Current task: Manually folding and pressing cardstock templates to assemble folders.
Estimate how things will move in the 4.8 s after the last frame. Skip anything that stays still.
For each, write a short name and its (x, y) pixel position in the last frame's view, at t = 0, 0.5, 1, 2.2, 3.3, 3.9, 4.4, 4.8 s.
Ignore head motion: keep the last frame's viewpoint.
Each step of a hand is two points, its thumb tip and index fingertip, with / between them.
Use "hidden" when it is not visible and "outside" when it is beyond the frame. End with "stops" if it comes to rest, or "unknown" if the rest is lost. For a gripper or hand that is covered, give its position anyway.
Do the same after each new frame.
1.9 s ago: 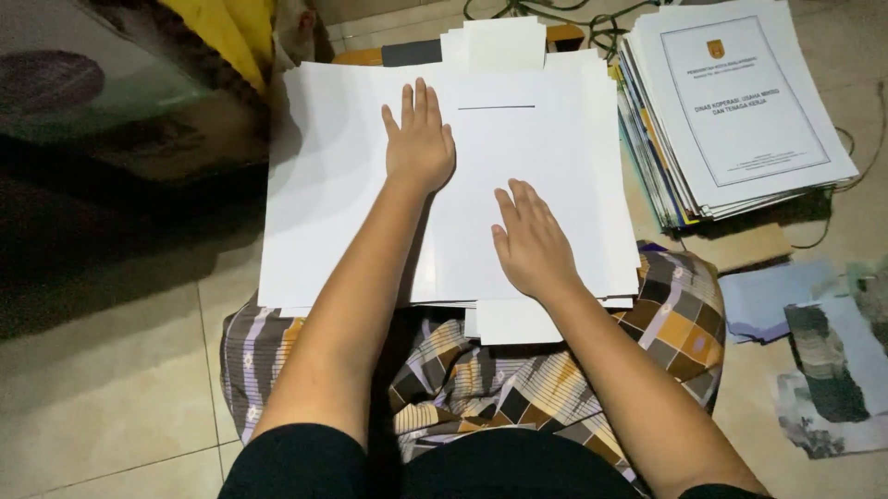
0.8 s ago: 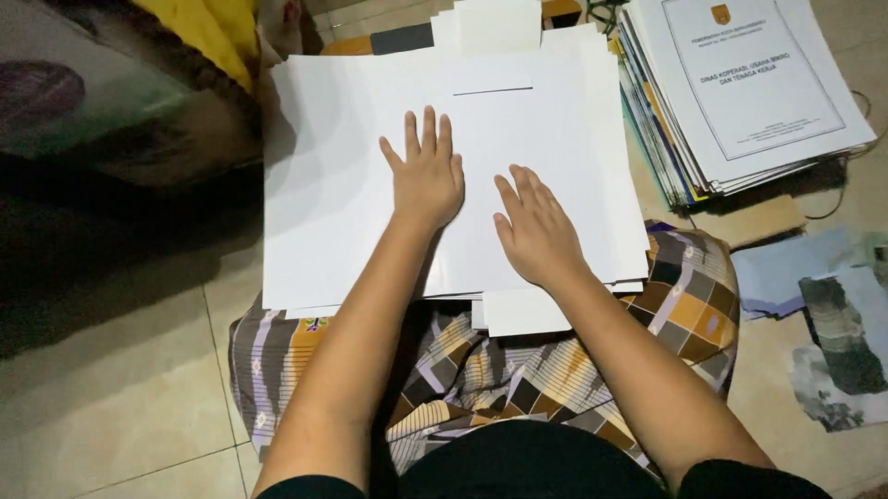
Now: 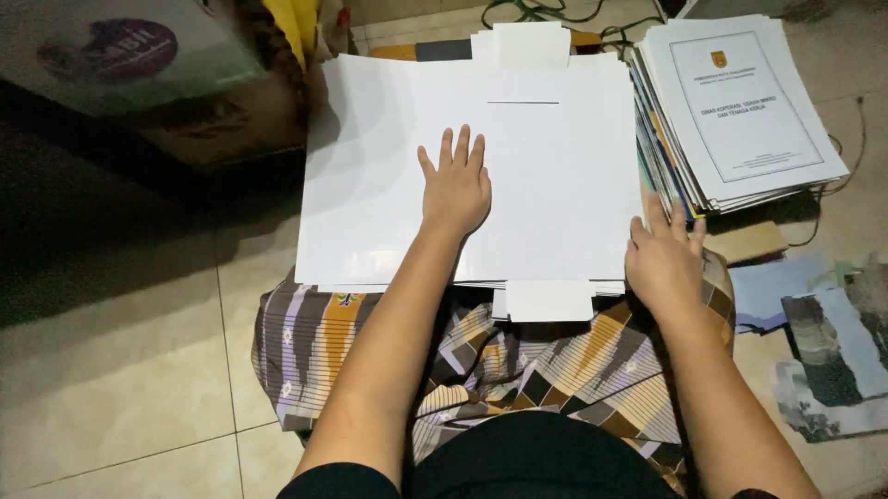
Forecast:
right hand: (634, 246)/(636, 225) (575, 145)/(590, 112) (590, 237)/(597, 196) (576, 154)/(592, 122) (580, 148)/(598, 111) (568, 191)/(574, 138) (545, 290)/(571, 197) (515, 256)/(540, 205)

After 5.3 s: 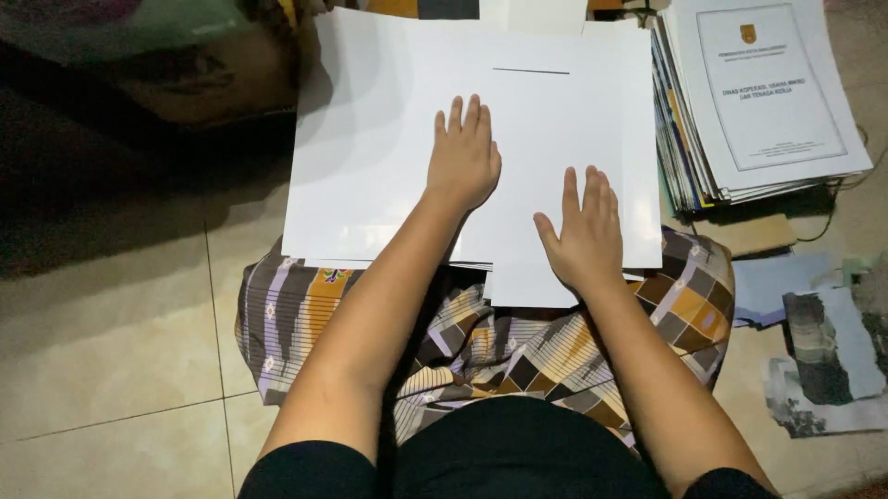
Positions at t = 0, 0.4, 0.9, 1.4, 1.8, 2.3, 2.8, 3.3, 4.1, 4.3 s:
left hand: (492, 144)/(486, 110) (529, 116)/(517, 61) (515, 79)/(496, 34) (507, 78)/(496, 35) (512, 76)/(496, 35) (555, 84)/(555, 51) (465, 94)/(449, 62) (474, 244)/(464, 203) (487, 136)/(475, 102) (492, 193)/(484, 157)
right hand: (536, 213)/(571, 173) (537, 223)/(570, 179) (542, 139)/(558, 100) (534, 66)/(533, 29) (569, 105)/(590, 67) (571, 103)/(586, 76) stops

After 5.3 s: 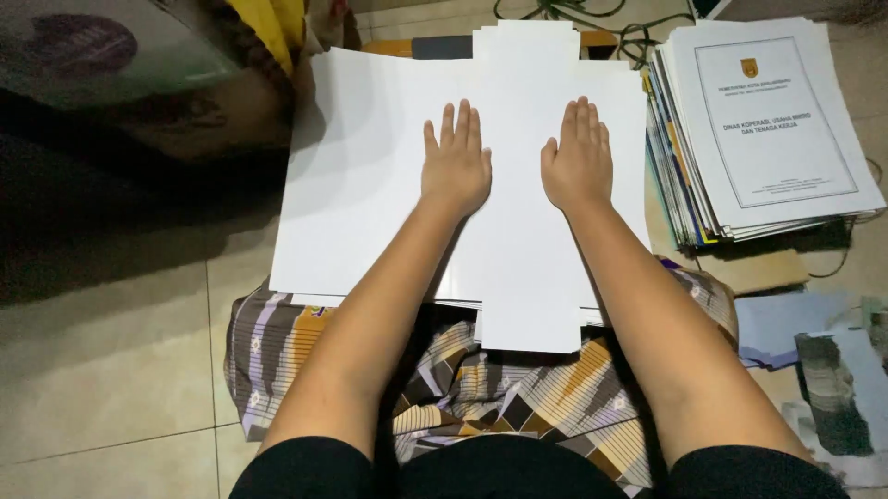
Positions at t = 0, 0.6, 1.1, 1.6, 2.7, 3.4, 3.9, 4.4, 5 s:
left hand: (483, 149)/(468, 111) outside outside (511, 197)/(523, 177) (501, 212)/(492, 171) (497, 178)/(478, 133) (498, 227)/(485, 182) (500, 225)/(485, 179) (499, 220)/(475, 180)
right hand: (555, 144)/(576, 106) (554, 144)/(575, 108) (559, 146)/(579, 111) (554, 142)/(575, 106) (552, 144)/(571, 113) (553, 145)/(573, 111) (540, 121)/(559, 108) (543, 140)/(559, 126) (663, 241)/(660, 246)

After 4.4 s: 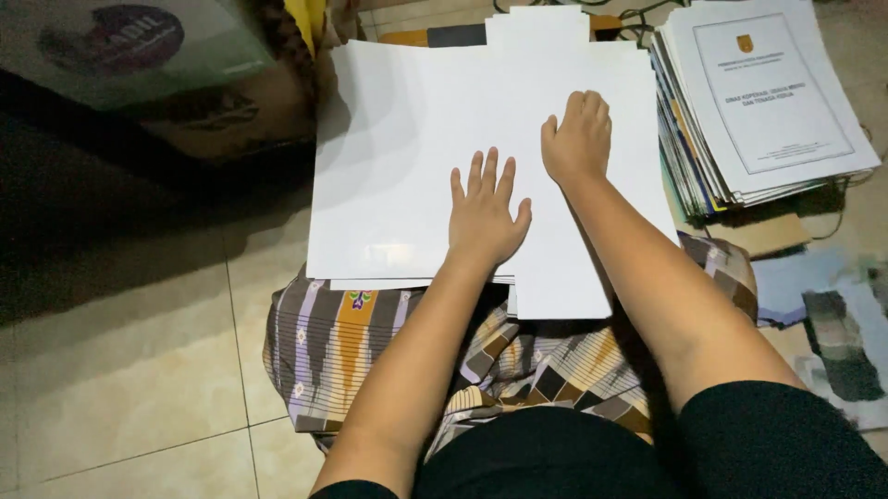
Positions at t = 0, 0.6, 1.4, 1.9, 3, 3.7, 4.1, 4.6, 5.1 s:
white cardstock folder with printed cover: (764, 90) (764, 90) (776, 88) (776, 84) (583, 144) (567, 167) (564, 166) (563, 164) (532, 165)
left hand: (524, 203)/(505, 160) (523, 197)/(496, 161) (521, 196)/(496, 153) (523, 199)/(498, 154) (520, 191)/(496, 139) (499, 230)/(483, 172) stops
right hand: (557, 121)/(571, 106) (675, 210)/(670, 218) (740, 181)/(755, 173) (751, 183)/(761, 177) (651, 225)/(668, 199) (644, 221)/(664, 187) (641, 222)/(670, 186) (622, 209)/(658, 180) (528, 203)/(544, 169)

